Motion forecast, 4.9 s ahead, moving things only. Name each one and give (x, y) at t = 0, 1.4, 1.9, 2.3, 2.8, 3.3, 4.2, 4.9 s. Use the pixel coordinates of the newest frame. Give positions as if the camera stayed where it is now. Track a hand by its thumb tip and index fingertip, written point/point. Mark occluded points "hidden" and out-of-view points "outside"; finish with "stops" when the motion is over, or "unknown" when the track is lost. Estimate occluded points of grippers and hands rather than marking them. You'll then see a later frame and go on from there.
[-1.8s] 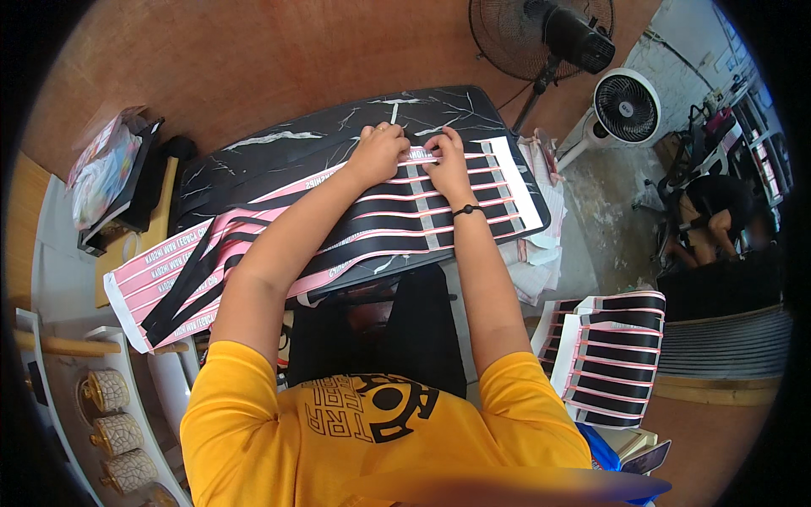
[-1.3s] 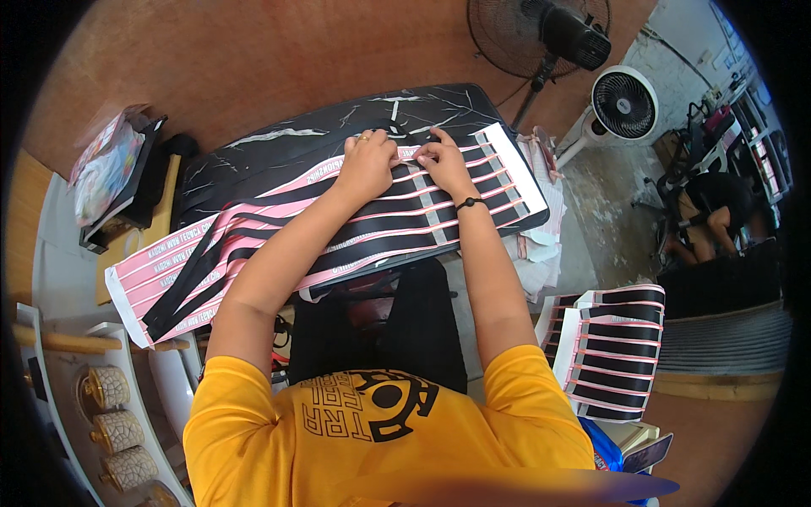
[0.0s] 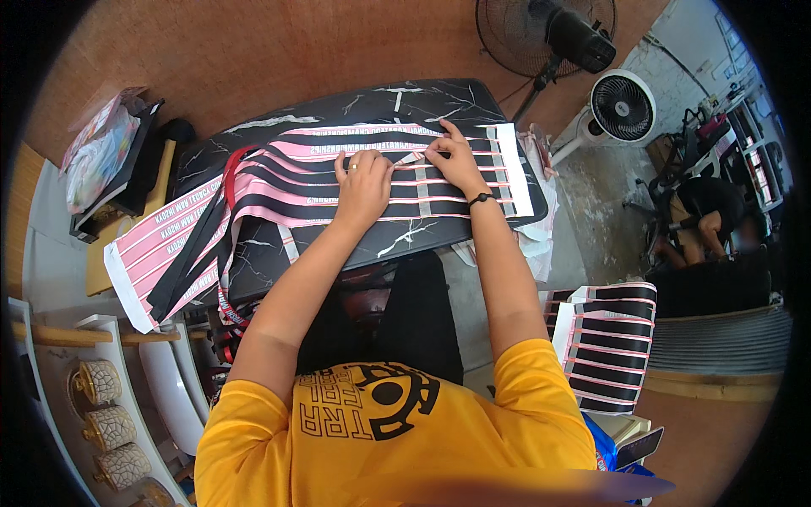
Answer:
bunch of black and red lanyard straps: (302, 177) (302, 177) (302, 177) (302, 177) (302, 177) (302, 177) (302, 177) (393, 179)
pink-striped tape strip: (421, 180) (408, 201) (405, 228) (395, 233) (420, 272) (429, 237) (441, 227) (441, 227)
pink-striped tape strip: (501, 171) (501, 171) (501, 171) (501, 171) (501, 171) (501, 171) (501, 171) (483, 124)
left hand: (391, 172)/(388, 169) (377, 231)/(372, 228) (385, 266)/(378, 266) (362, 268)/(357, 269) (408, 336)/(407, 329) (470, 337)/(462, 316) (457, 121)/(452, 116) (467, 124)/(459, 126)
right hand: (423, 155)/(426, 150) (439, 155)/(442, 153) (433, 172)/(437, 171) (440, 186)/(440, 183) (437, 184)/(440, 182) (425, 206)/(431, 188) (464, 131)/(478, 134) (468, 134)/(473, 134)

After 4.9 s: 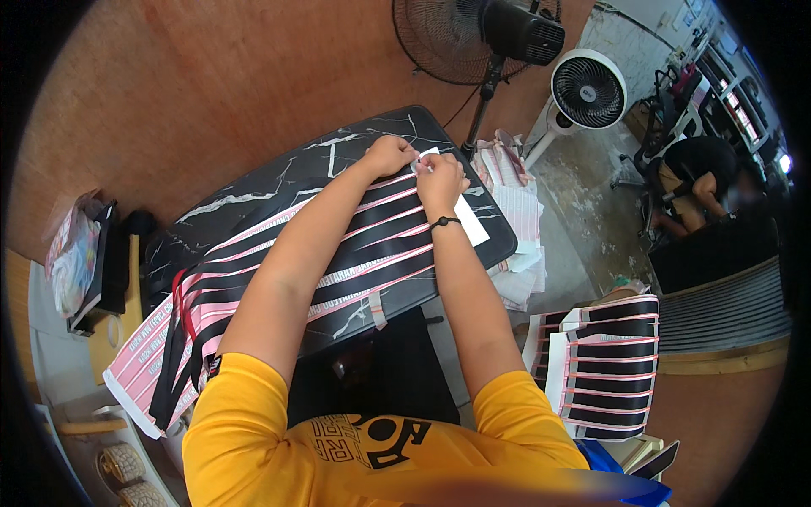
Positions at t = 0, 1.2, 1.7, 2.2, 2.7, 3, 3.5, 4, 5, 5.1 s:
bunch of black and red lanyard straps: (342, 241) (317, 247) (269, 259) (275, 263) (272, 269) (283, 277) (276, 281) (275, 282) (263, 291) (264, 292)
pink-striped tape strip: (419, 164) (422, 161) (422, 162) (428, 182) (434, 189) (444, 187) (448, 186) (450, 187) (463, 213) (469, 218)
left hand: (415, 155)/(409, 158) (353, 111)/(350, 109) (414, 171)/(399, 162) (409, 166)/(396, 162) (423, 186)/(406, 182) (415, 176)/(408, 179) (434, 202)/(419, 190) (440, 205)/(422, 185) (425, 184)/(421, 183) (423, 181)/(420, 180)
right hand: (418, 167)/(423, 165) (416, 172)/(424, 159) (416, 158)/(419, 159) (442, 155)/(439, 152) (448, 146)/(441, 150) (480, 153)/(473, 160) (471, 148)/(464, 149) (481, 147)/(471, 148) (507, 207)/(510, 208) (512, 210)/(515, 211)

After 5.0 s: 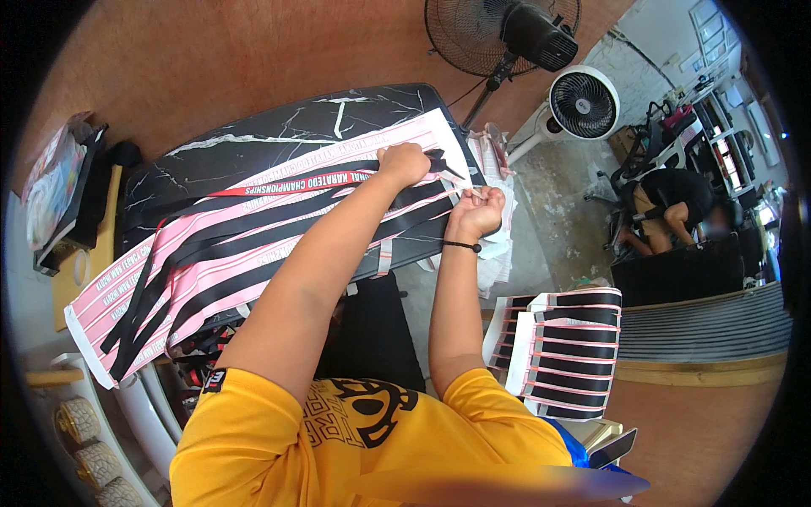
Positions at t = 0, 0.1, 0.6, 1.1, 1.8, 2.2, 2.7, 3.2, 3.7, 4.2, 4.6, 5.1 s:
bunch of black and red lanyard straps: (260, 228) (260, 229) (253, 225) (260, 227) (263, 220) (265, 221) (267, 223) (268, 223) (261, 225) (253, 223) (248, 224) (232, 222)
pink-striped tape strip: (461, 185) (465, 191) (468, 184) (469, 185) (500, 220) (501, 216) (502, 216) (500, 217) (494, 216) (497, 200) (489, 221) (489, 221)
left hand: (420, 159)/(415, 158) (419, 155)/(415, 155) (434, 167)/(420, 153) (441, 181)/(416, 179) (441, 176)/(418, 169) (459, 225)/(433, 186) (445, 222)/(437, 189) (442, 200)/(435, 191) (435, 192)/(430, 200) (420, 174)/(422, 170) (422, 176)/(424, 173) (420, 158)/(422, 153)
right hand: (493, 193)/(497, 194) (498, 196)/(501, 197) (497, 178)/(493, 181) (498, 182)/(492, 183) (540, 230)/(534, 225) (528, 221)/(528, 221) (522, 222)/(524, 222) (516, 219)/(524, 223) (502, 209)/(522, 209) (511, 199)/(524, 201) (542, 236)/(533, 250) (408, 221)/(409, 212)

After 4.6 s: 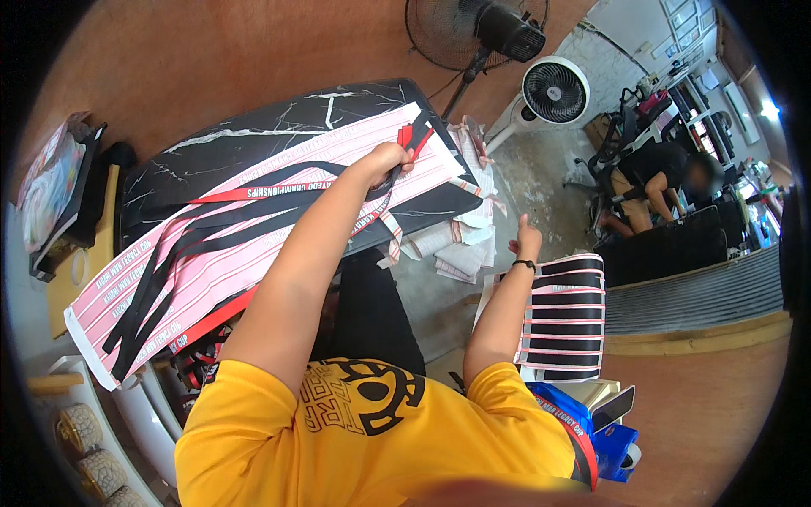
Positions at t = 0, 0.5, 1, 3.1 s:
bunch of black and red lanyard straps: (247, 213) (232, 212) (225, 177) hidden
left hand: (408, 161)/(409, 158) (406, 144)/(407, 140) outside (268, 170)/(274, 148)
right hand: (523, 214)/(515, 228) (397, 202)/(397, 194) (383, 160)/(390, 139) unknown

